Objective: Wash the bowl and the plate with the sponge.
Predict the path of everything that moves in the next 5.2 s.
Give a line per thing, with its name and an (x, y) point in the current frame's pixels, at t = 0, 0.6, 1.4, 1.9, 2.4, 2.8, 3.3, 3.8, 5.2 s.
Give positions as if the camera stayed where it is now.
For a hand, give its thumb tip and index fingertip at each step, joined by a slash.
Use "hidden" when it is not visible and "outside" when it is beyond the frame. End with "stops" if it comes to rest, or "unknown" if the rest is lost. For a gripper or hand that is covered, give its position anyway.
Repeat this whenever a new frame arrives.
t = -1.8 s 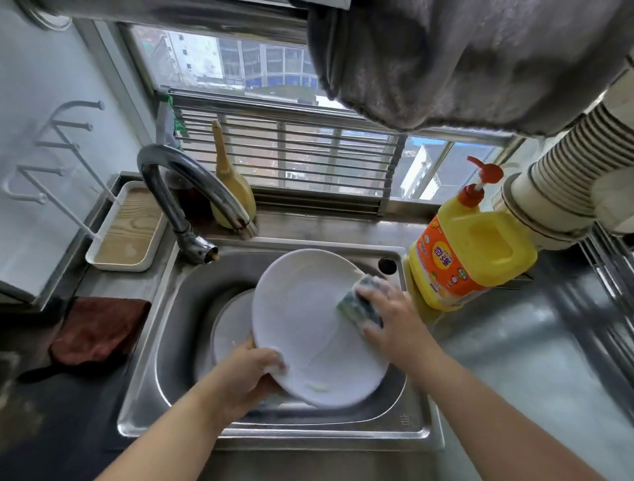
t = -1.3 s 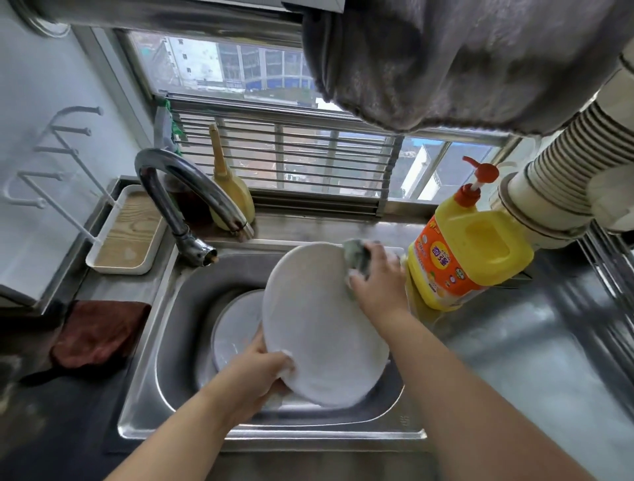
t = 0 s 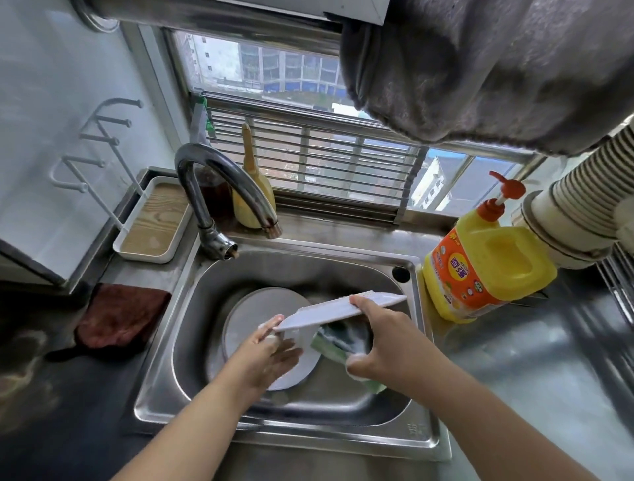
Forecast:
white plate: (337, 310) (301, 312) (311, 320) (316, 297) (331, 315) (333, 314) (324, 320) (335, 302) (323, 298)
green sponge: (344, 349) (382, 376) (331, 255) (369, 266) (371, 257) (360, 245) (307, 259) (396, 298) (374, 302)
left hand: (282, 335)/(288, 319) (264, 306)/(269, 298) (282, 303)/(293, 307) (275, 297)/(285, 301) (297, 284)/(304, 293) (298, 274)/(308, 289) (300, 288)/(309, 291) (305, 312)/(312, 296) (281, 281)/(288, 283)
right hand: (346, 357)/(346, 288) (381, 391)/(367, 327) (329, 269)/(332, 235) (364, 264)/(379, 247) (361, 260)/(366, 229) (355, 242)/(365, 219) (294, 275)/(300, 235) (386, 289)/(390, 275) (364, 292)/(382, 278)

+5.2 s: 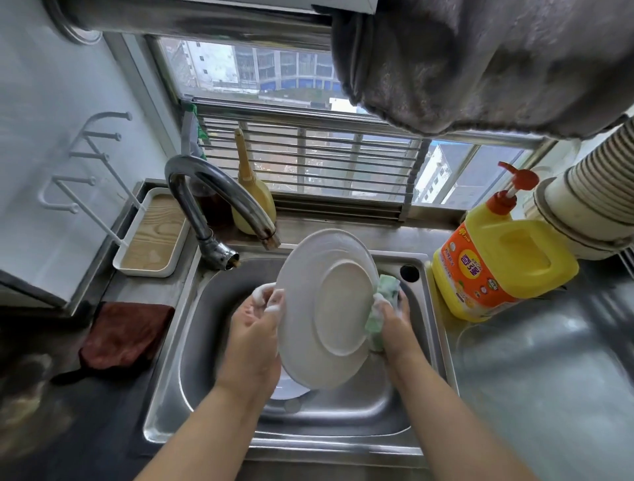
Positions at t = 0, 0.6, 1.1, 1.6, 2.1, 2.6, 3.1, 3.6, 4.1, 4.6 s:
white plate: (328, 308) (348, 337) (331, 339) (325, 297) (345, 337) (329, 338) (316, 317) (307, 314) (314, 318) (306, 313)
green sponge: (382, 305) (330, 271) (348, 271) (379, 321) (383, 275) (309, 276) (371, 304) (357, 314) (352, 284) (377, 287)
left hand: (283, 293)/(290, 295) (323, 289)/(336, 290) (309, 295)/(323, 303) (290, 281)/(297, 285) (311, 283)/(319, 297) (297, 296)/(309, 303) (269, 297)/(282, 303) (259, 291)/(271, 298) (268, 293)/(272, 310) (259, 290)/(266, 307)
right hand: (372, 296)/(389, 279) (319, 289)/(323, 244) (337, 273)/(344, 241) (372, 306)/(382, 294) (369, 278)/(375, 240) (305, 284)/(312, 246) (369, 297)/(387, 279) (351, 325)/(351, 282) (345, 293)/(351, 256) (372, 274)/(372, 265)

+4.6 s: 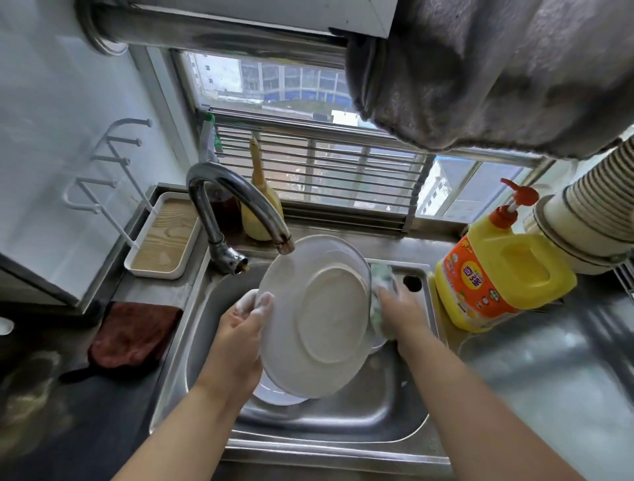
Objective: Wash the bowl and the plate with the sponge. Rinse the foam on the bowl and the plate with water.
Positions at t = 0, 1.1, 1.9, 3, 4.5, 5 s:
white plate: (317, 316) (315, 348) (284, 341) (283, 347) stops
green sponge: (382, 295) (359, 369) (359, 365) (352, 247) stops
left hand: (272, 293)/(279, 309) (285, 344)/(297, 351) (253, 367)/(258, 339) (261, 335)/(265, 330) (250, 269)/(250, 275) (280, 314)/(297, 315)
right hand: (377, 282)/(377, 273) (361, 376)/(343, 341) (342, 358)/(347, 360) (346, 249)/(365, 237) (315, 329)/(305, 330) (304, 294)/(286, 296)

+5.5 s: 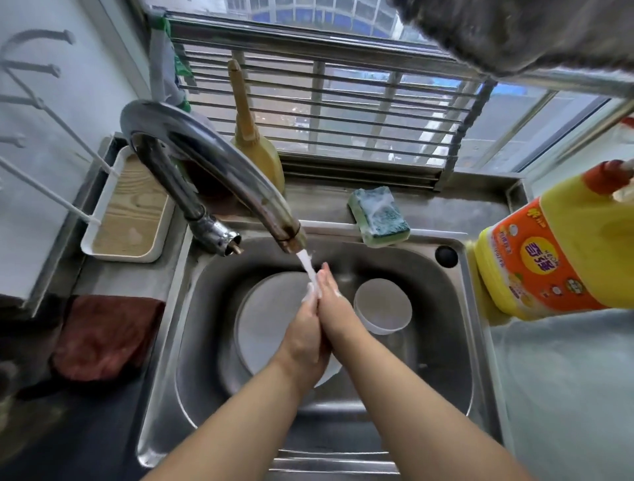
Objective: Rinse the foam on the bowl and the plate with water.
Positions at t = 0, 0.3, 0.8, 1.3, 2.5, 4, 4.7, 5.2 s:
small white bowl: (382, 305) (382, 305) (382, 305) (382, 306) (314, 318) (313, 305) (312, 318) (310, 308)
left hand: (304, 288)/(320, 280) (311, 279)/(336, 286) (311, 314)/(313, 318) (312, 325)/(318, 320) (294, 333)/(307, 301) (291, 286)/(297, 282) (289, 344)/(303, 334) (296, 334)/(291, 302)
right hand: (315, 274)/(317, 262) (298, 283)/(290, 273) (322, 298)/(320, 308) (386, 322)/(389, 329) (340, 346)/(327, 342) (325, 269)/(319, 294) (318, 363)/(315, 353) (315, 346)/(317, 340)

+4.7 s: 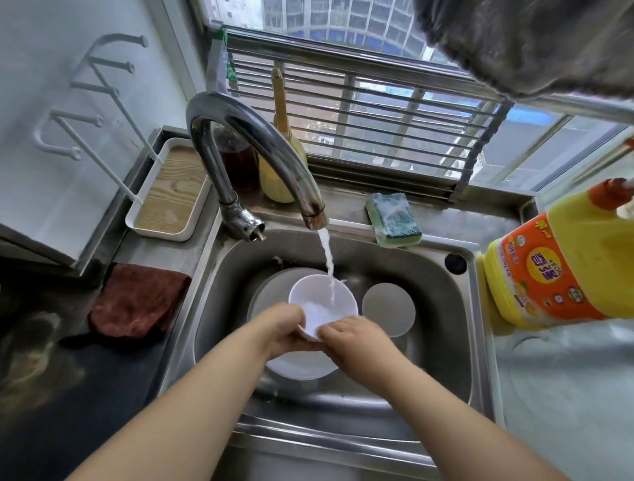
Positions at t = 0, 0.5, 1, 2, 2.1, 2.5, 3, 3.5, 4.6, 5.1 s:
small white bowl: (323, 306) (321, 297) (323, 308) (322, 312) (320, 312) (320, 316) (333, 286) (379, 269) (251, 288) (329, 297)
left hand: (299, 328)/(313, 322) (306, 321)/(304, 292) (308, 326)/(307, 304) (307, 329)/(308, 301) (305, 323)/(307, 303) (300, 279)/(321, 301) (301, 277)/(317, 273) (340, 248)/(363, 253) (210, 265)/(235, 265) (287, 274)/(324, 283)
right hand: (324, 350)/(322, 340) (323, 334)/(325, 329) (339, 354)/(339, 345) (331, 358)/(336, 345) (336, 371)/(343, 352) (314, 321)/(332, 319) (366, 276)/(343, 277) (411, 258)/(390, 256) (328, 246)/(320, 258) (349, 283)/(343, 299)

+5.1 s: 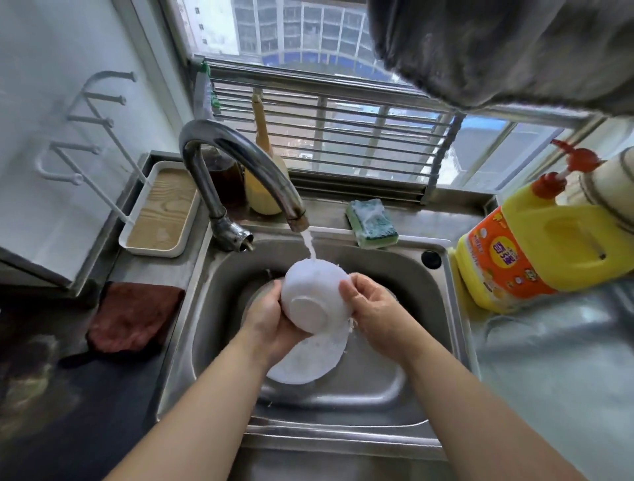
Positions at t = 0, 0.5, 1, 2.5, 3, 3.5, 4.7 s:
small white bowl: (317, 296) (336, 316) (390, 347) (559, 346) stops
small white bowl: (376, 308) (376, 308) (376, 308) (374, 311) (351, 291) (300, 293) (334, 284)
left hand: (277, 280)/(312, 285) (319, 302)/(316, 304) (340, 329)/(340, 335) (344, 314)/(341, 317) (331, 304)/(319, 293) (284, 304)/(286, 284) (281, 301)/(290, 296)
right hand: (334, 280)/(330, 296) (341, 337)/(350, 339) (406, 328)/(391, 337) (385, 326)/(393, 335) (370, 313)/(361, 312) (326, 299)/(318, 308) (353, 295)/(344, 285)

